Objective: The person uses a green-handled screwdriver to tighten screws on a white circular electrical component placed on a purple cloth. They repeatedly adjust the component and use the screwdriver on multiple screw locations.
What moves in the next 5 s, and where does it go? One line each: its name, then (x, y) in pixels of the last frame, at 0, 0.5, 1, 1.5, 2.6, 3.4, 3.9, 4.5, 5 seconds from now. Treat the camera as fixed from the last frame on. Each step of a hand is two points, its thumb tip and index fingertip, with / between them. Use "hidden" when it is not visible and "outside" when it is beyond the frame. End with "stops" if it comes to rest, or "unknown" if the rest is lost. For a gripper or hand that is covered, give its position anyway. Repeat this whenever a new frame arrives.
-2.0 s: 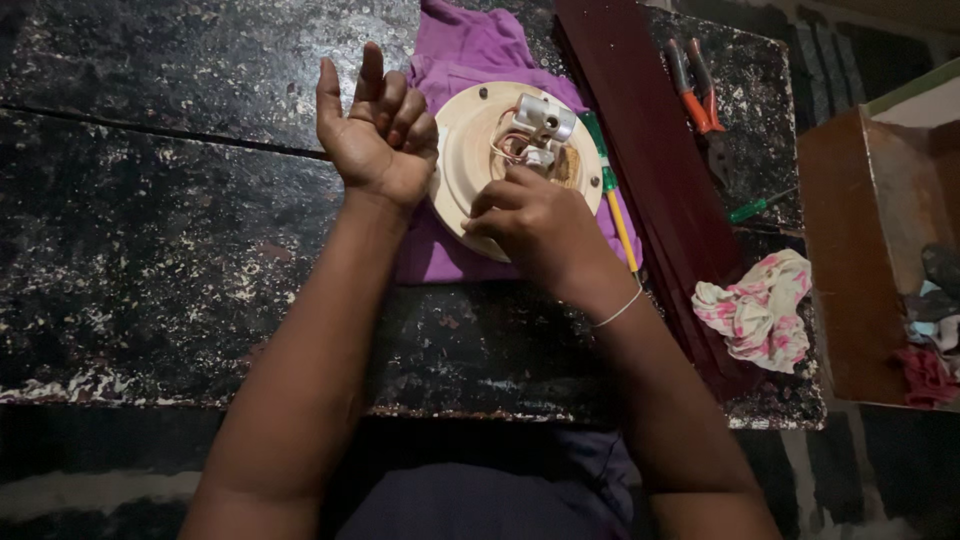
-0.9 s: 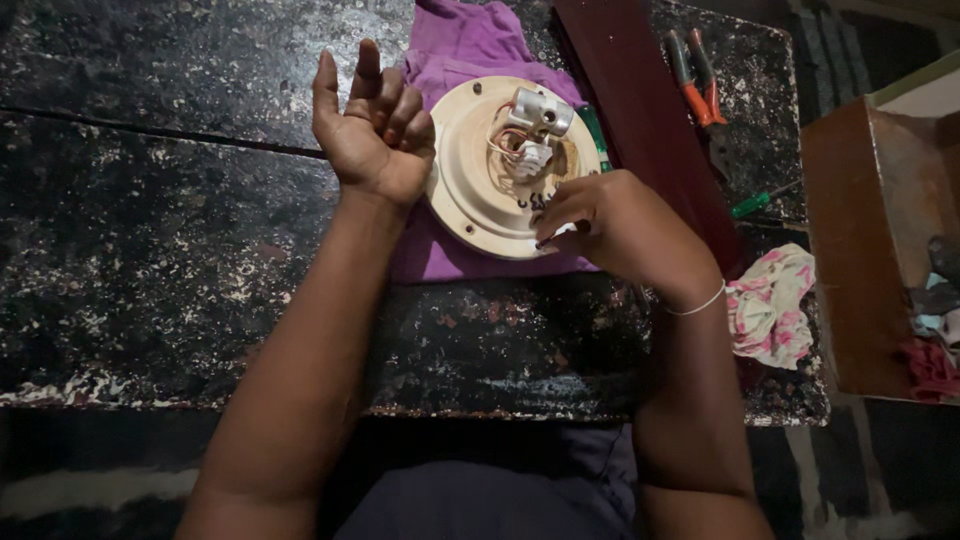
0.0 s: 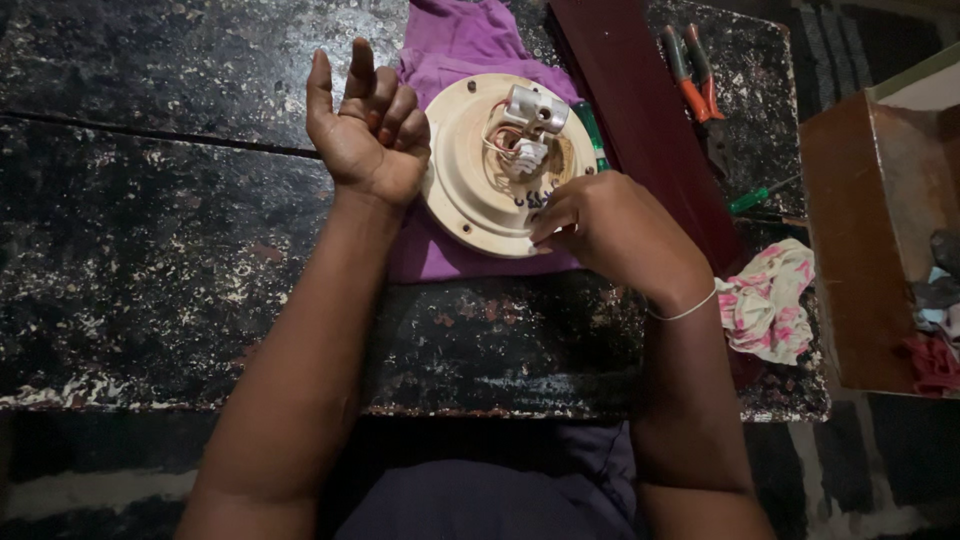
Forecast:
small metal screw: (534, 243) (540, 241) (533, 240) (577, 218) (565, 223) (568, 225) (582, 250) hidden hidden
left hand: (315, 54)/(360, 43) (310, 54)/(354, 46) (310, 55)/(352, 46) (289, 53)/(328, 44) (420, 76)/(420, 92) (438, 97)/(429, 98) (439, 95)/(428, 98) (422, 72)/(440, 78) (333, 82)/(460, 57)
right hand: (549, 247)/(533, 234) (602, 197)/(602, 177) (548, 253)/(531, 233) (587, 228)/(575, 209) (579, 233)/(563, 218) (605, 193)/(617, 178) (588, 256)/(590, 241) (617, 210)/(630, 191) (488, 196)/(497, 163)

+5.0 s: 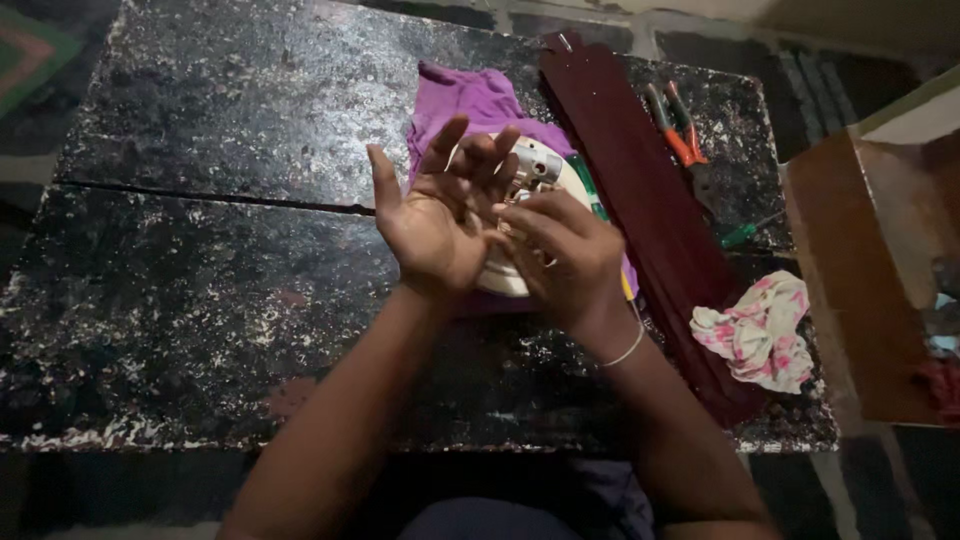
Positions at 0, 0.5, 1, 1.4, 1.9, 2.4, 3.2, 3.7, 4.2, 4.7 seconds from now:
small metal screw: hidden hidden (517, 181) (536, 182) (533, 188) (534, 191) (569, 168) (513, 223) (466, 270) (465, 272)
left hand: (361, 148)/(463, 123) (386, 168)/(501, 151) (501, 164)/(511, 172) (522, 182)/(530, 172) (522, 188)/(534, 180) (522, 190)/(536, 184) (352, 94)/(361, 94) (413, 133)/(411, 129) stops
right hand: (491, 234)/(497, 206) (485, 230)/(482, 210) (529, 201)/(527, 183) (547, 188)/(545, 176) (539, 198)/(546, 173) (534, 200)/(542, 191) (572, 183)/(579, 166) (495, 261)/(481, 251) (468, 270)/(463, 270) (465, 272)/(461, 272)

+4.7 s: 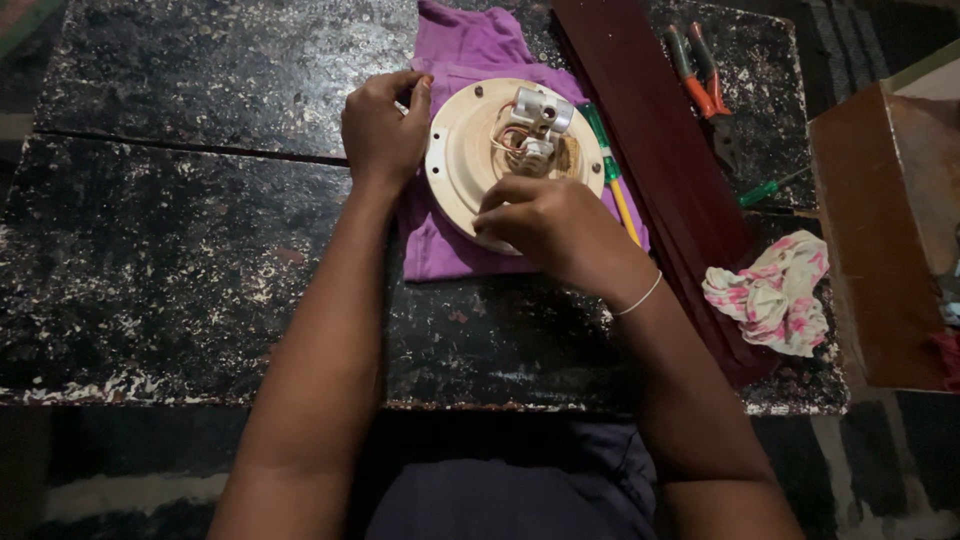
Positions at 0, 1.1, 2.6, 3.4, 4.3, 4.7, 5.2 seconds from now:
large green-handled screwdriver with yellow shaft: (614, 183) (614, 183) (614, 183) (614, 183) (621, 192) (624, 189) (688, 98)
small metal screw: (477, 231) (473, 230) hidden hidden (499, 226) stops
left hand: (426, 80)/(421, 75) (431, 86)/(428, 81) (570, 160)/(543, 184) (587, 277)/(580, 278) (489, 235)/(500, 219) (473, 238)/(490, 216) (480, 246)/(498, 220)
right hand: (478, 230)/(473, 229) (489, 233)/(478, 232) (635, 209)/(655, 198) (628, 201)/(630, 161) (624, 206)/(626, 162) (633, 198)/(630, 162) (679, 119)/(710, 71)

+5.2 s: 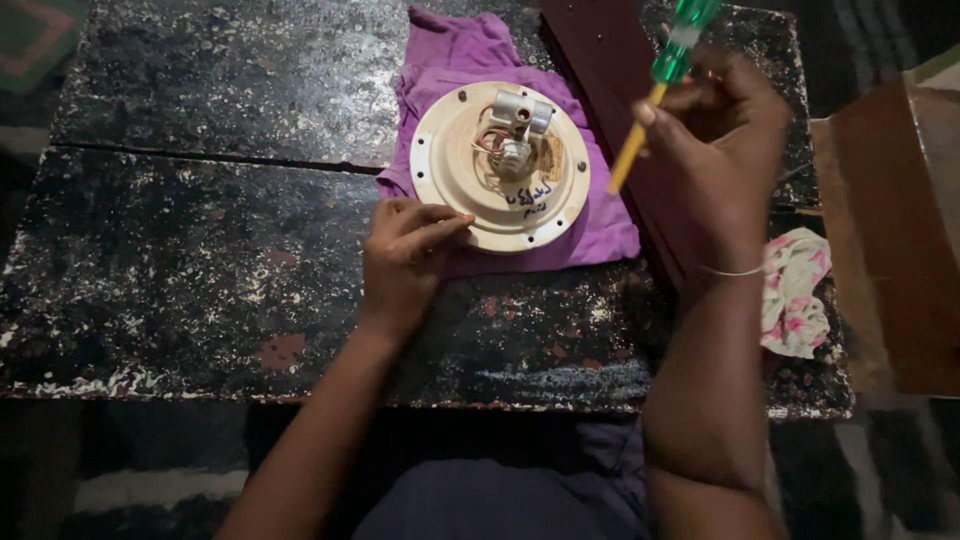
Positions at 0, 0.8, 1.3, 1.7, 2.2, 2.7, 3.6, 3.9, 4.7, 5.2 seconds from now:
large green-handled screwdriver with yellow shaft: (658, 90) (539, 137) (533, 138) (540, 134) (542, 136) (537, 143) (529, 154) (517, 162) (581, 146) (564, 152)
left hand: (456, 241)/(470, 216) (457, 235)/(441, 175) (458, 233)/(450, 184) (459, 234)/(453, 186) (464, 232)/(459, 192) (459, 237)/(456, 189) (464, 240)/(443, 184) (466, 242)/(452, 196) (461, 230)/(458, 212) (460, 235)/(471, 215)
right hand: (644, 110)/(674, 61) (518, 152)/(556, 73) (521, 162)/(562, 78) (519, 155)/(561, 76) (521, 153)/(570, 70) (515, 154)/(560, 76) (511, 167)/(539, 123) (498, 171)/(537, 125) (549, 146)/(603, 99) (534, 155)/(582, 117)

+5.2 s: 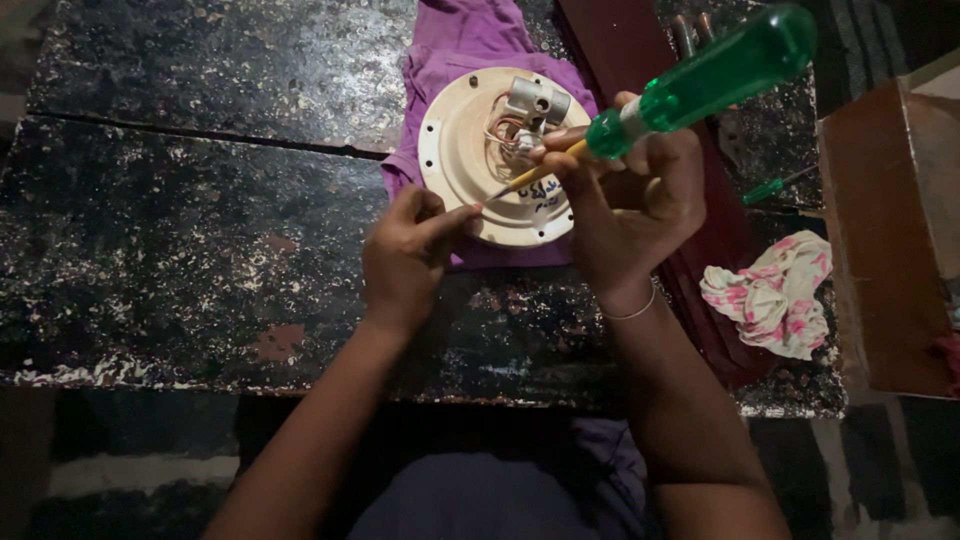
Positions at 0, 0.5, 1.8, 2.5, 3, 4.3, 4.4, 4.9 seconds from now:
large green-handled screwdriver with yellow shaft: (586, 145) (564, 156) (558, 148) (550, 150) (532, 164) (562, 135) (550, 135) (646, 117)
small metal screw: (471, 214) (471, 215) (477, 217) (479, 220) (477, 218) (480, 220) (471, 225) (448, 236)
right hand: (558, 148)/(614, 109) (539, 166)/(589, 119) (533, 157)/(593, 115) (521, 159)/(558, 90) (505, 178)/(558, 134) (510, 162)/(522, 151) (501, 171)/(516, 158) (580, 117)/(588, 106)

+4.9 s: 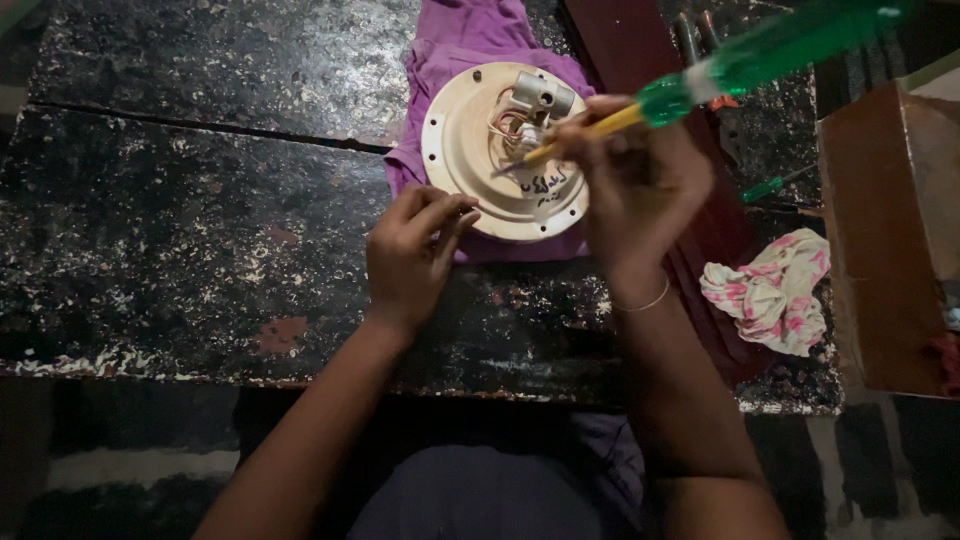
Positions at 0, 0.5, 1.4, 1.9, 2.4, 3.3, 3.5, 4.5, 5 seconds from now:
large green-handled screwdriver with yellow shaft: (639, 112) (874, 77) (803, 100) (800, 107) (809, 103) (813, 103) (814, 103) (621, 121) (566, 148)
small metal screw: (446, 233) (423, 244) (433, 246) (435, 242) (442, 224) (468, 219) stops
left hand: (474, 219)/(469, 207) (600, 266)/(584, 263) (431, 258)/(434, 238) (433, 253)/(429, 227) (430, 238)/(442, 227) (468, 224)/(466, 213) (475, 223)/(472, 212) (467, 225)/(461, 212) (474, 229)/(459, 221)
right hand: (574, 113)/(582, 102) (783, 64)/(805, 54) (722, 72)/(747, 70) (717, 74)/(737, 74) (725, 71)/(755, 68) (730, 71)/(761, 68) (731, 71)/(762, 68) (556, 147)/(602, 83) (527, 163)/(568, 83)

